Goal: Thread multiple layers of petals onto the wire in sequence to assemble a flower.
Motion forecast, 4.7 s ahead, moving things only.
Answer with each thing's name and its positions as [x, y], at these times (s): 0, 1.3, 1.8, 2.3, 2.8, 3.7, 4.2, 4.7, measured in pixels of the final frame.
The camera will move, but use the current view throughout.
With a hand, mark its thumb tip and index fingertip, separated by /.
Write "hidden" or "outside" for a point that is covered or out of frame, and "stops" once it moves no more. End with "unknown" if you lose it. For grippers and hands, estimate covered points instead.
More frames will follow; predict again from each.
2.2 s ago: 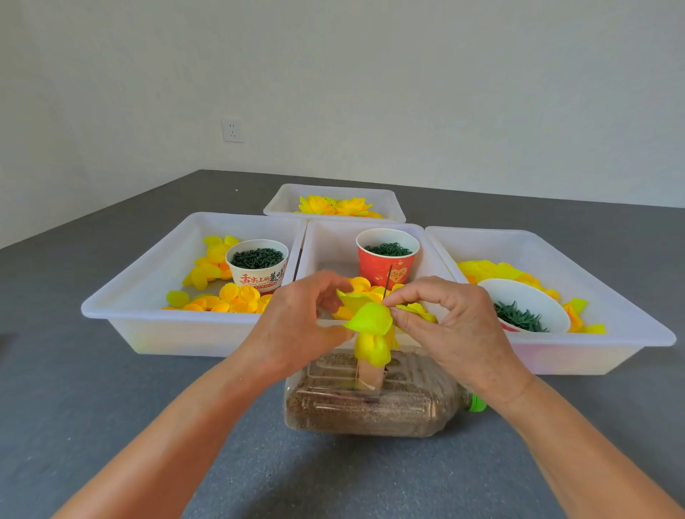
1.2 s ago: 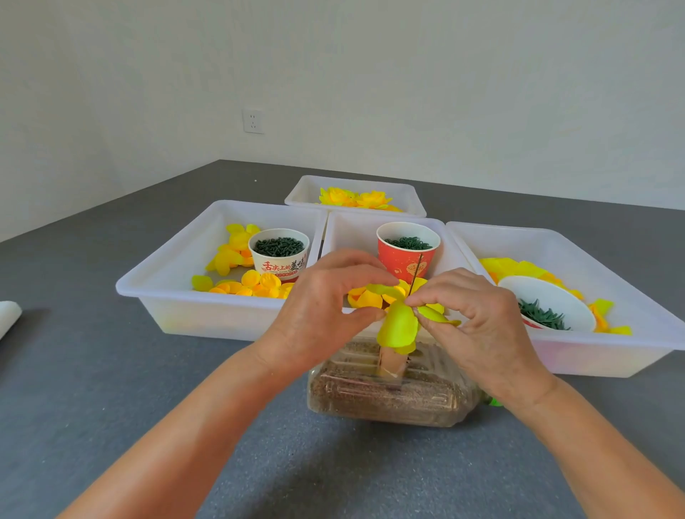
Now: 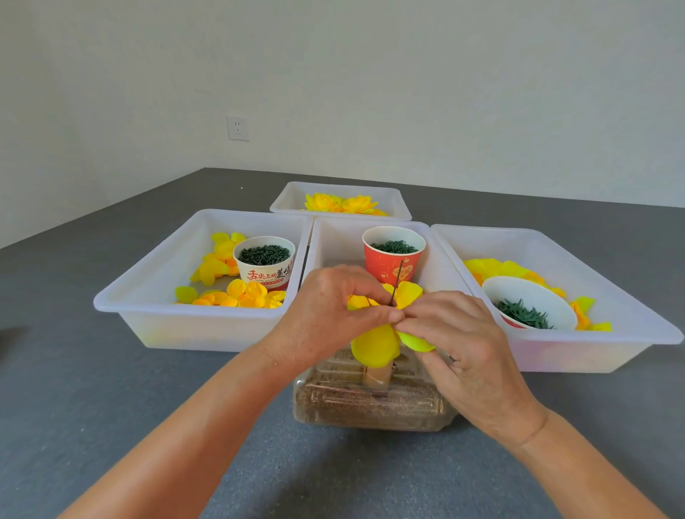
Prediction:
yellow rounded petal layer: hidden [404, 276] [407, 255] [405, 255] [403, 257] [401, 261] [400, 264] [396, 287]
left hand: [400, 313]/[396, 305] [396, 315]/[387, 320] [396, 314]/[391, 318] [395, 315]/[393, 319] [395, 315]/[392, 319] [394, 316]/[393, 318] [394, 314]/[391, 318] [388, 316]/[393, 311]
right hand: [409, 334]/[396, 323] [418, 283]/[417, 278] [401, 265]/[404, 255] [409, 267]/[399, 257] [403, 266]/[399, 254] [402, 264]/[401, 260] [403, 268]/[401, 260] [409, 277]/[403, 276]

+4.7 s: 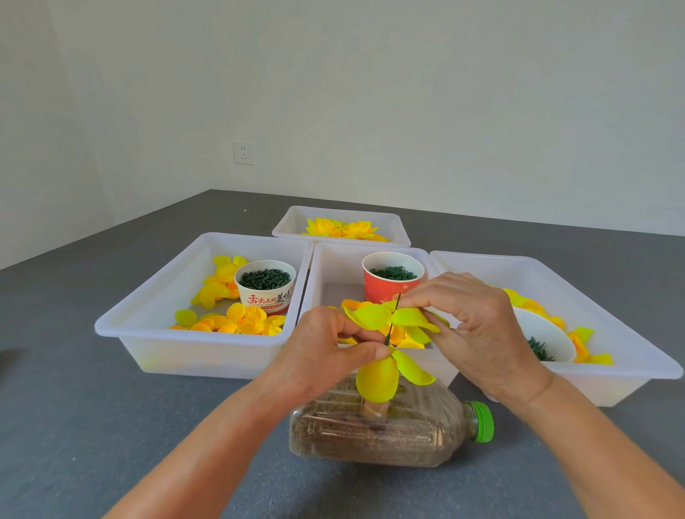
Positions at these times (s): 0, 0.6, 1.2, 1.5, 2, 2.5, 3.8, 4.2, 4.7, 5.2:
yellow rounded petal layer: [387, 368] [387, 381] [387, 381] [387, 381] [387, 381] [387, 381] [374, 384] [375, 385] [375, 391] hidden
yellow rounded petal layer: [394, 318] [383, 333] [386, 336] [389, 345] [386, 356] [385, 357] [384, 358] [385, 359] [382, 364] [384, 371]
left hand: [386, 347]/[391, 341] [385, 354]/[376, 325] [377, 348]/[385, 310] [357, 331]/[380, 331] [349, 340]/[375, 343] [383, 369]/[383, 344] [363, 389]/[347, 358] [364, 389]/[348, 353] [361, 391]/[342, 354] [388, 318]/[388, 310]
right hand: [406, 309]/[401, 307] [406, 312]/[398, 323] [402, 320]/[394, 332] [402, 325]/[394, 334] [402, 340]/[392, 348] [404, 343]/[391, 346] [404, 348]/[389, 344] [385, 337]/[381, 347] [372, 347]/[382, 355] [369, 347]/[380, 353]

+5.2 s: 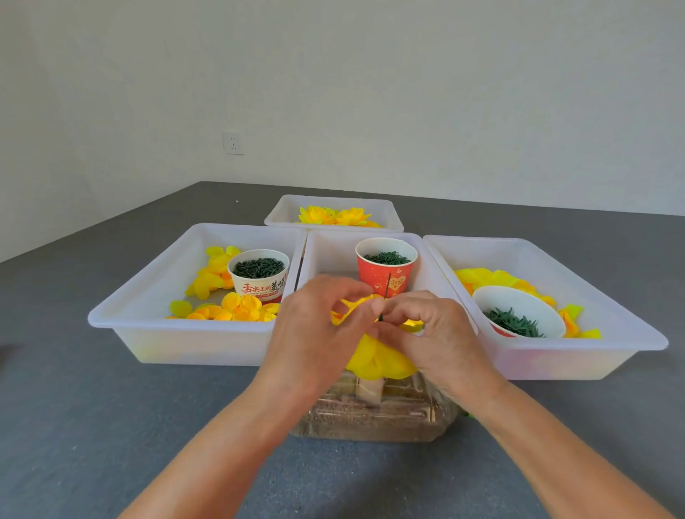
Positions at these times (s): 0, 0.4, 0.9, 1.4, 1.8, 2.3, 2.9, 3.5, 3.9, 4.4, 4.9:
yellow pointed petal layer: hidden hidden hidden hidden hidden [467, 277] [417, 251] [406, 247] [407, 244] [396, 257] [393, 264]
left hand: [379, 298]/[380, 291] [392, 321]/[392, 320] [387, 325]/[387, 330] [397, 322]/[399, 310] [387, 275]/[405, 271] [398, 285]/[412, 287] [413, 250]/[410, 242] [398, 237]/[408, 239] [394, 241]/[400, 232] [383, 256]/[389, 249] [378, 262]/[384, 253]
right hand: [363, 328]/[373, 333] [376, 338]/[376, 332] [376, 339]/[386, 336] [446, 272]/[445, 272] [506, 272]/[504, 273] [490, 269]/[485, 271] [418, 252]/[421, 229] [413, 254]/[407, 242] [414, 251]/[407, 236] [402, 266]/[394, 250] [397, 274]/[387, 259]

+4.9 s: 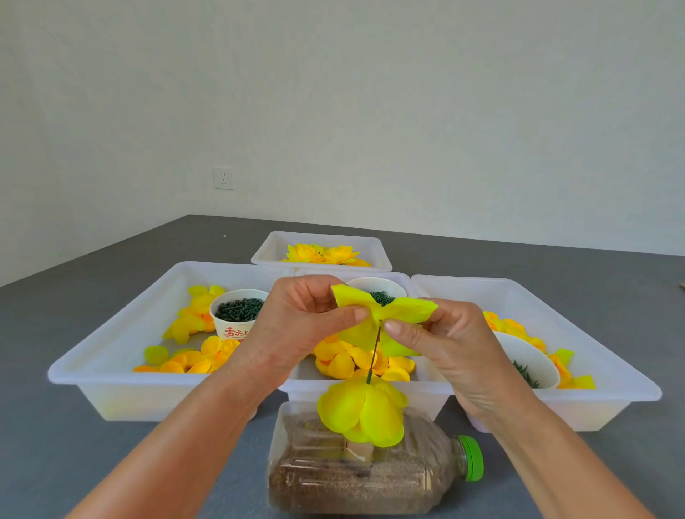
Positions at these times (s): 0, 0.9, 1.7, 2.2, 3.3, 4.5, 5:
yellow pointed petal layer: [382, 318] [376, 336] [376, 354] [369, 377] [365, 403] [361, 410] [372, 410]
left hand: [367, 317]/[373, 307] [362, 332]/[369, 313] [358, 341]/[371, 321] [346, 357]/[353, 352] [344, 375]/[359, 377] [374, 382]/[370, 388] [378, 392]/[367, 397]
right hand: [387, 327]/[376, 311] [380, 336]/[378, 326] [393, 337]/[386, 340] [400, 354]/[384, 356] [390, 371]/[376, 378] [377, 402]/[373, 404] [396, 371]/[393, 367]

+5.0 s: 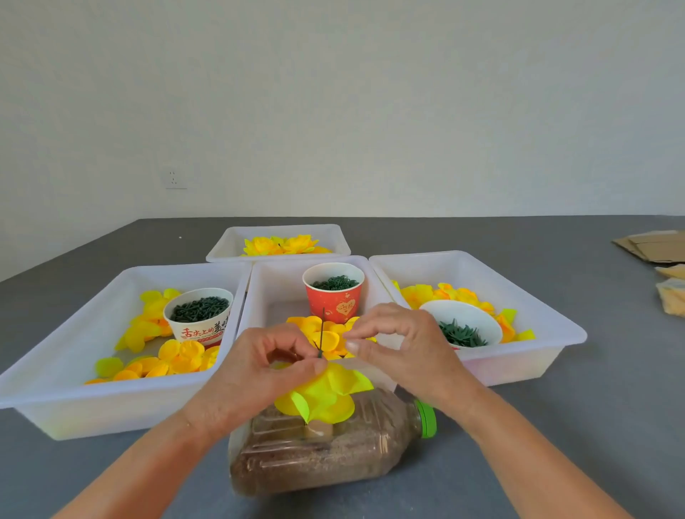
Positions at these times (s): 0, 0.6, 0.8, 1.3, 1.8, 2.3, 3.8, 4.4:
yellow pointed petal layer: hidden hidden [393, 282] [413, 274] [375, 267] [310, 289] [334, 283] [332, 294]
left hand: [329, 367]/[317, 373] [327, 361]/[317, 366] [326, 362]/[316, 369] [329, 362]/[318, 366] [298, 289]/[308, 303] [295, 287]/[299, 275] [320, 352]/[319, 345] [330, 350]/[326, 349]
right hand: [345, 346]/[342, 343] [397, 288]/[404, 286] [396, 289]/[395, 283] [417, 258]/[417, 259] [375, 241]/[372, 244] [326, 253]/[321, 243] [332, 296]/[336, 286] [336, 300]/[332, 291]

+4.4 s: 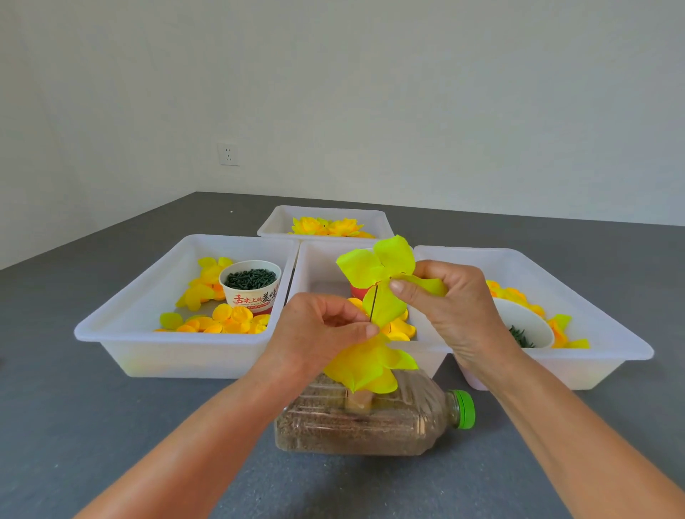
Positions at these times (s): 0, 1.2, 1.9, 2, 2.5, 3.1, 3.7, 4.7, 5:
yellow pointed petal layer: [385, 276] [370, 301] [371, 320] [372, 317] [369, 336] [369, 341] [367, 338] [368, 343] [368, 344]
left hand: [378, 330]/[375, 328] [371, 305]/[335, 258] [335, 317]/[360, 304] [335, 316]/[358, 306] [330, 318]/[354, 320] [330, 330]/[351, 321] [337, 332]/[356, 318] [336, 333]/[358, 327] [330, 337]/[356, 322]
right hand: [388, 283]/[385, 273] [397, 293]/[382, 283] [403, 318]/[392, 312] [398, 317]/[389, 314] [397, 330]/[381, 323] [398, 352]/[392, 340] [388, 351]/[380, 331] [397, 348]/[376, 340] [399, 355]/[382, 338]

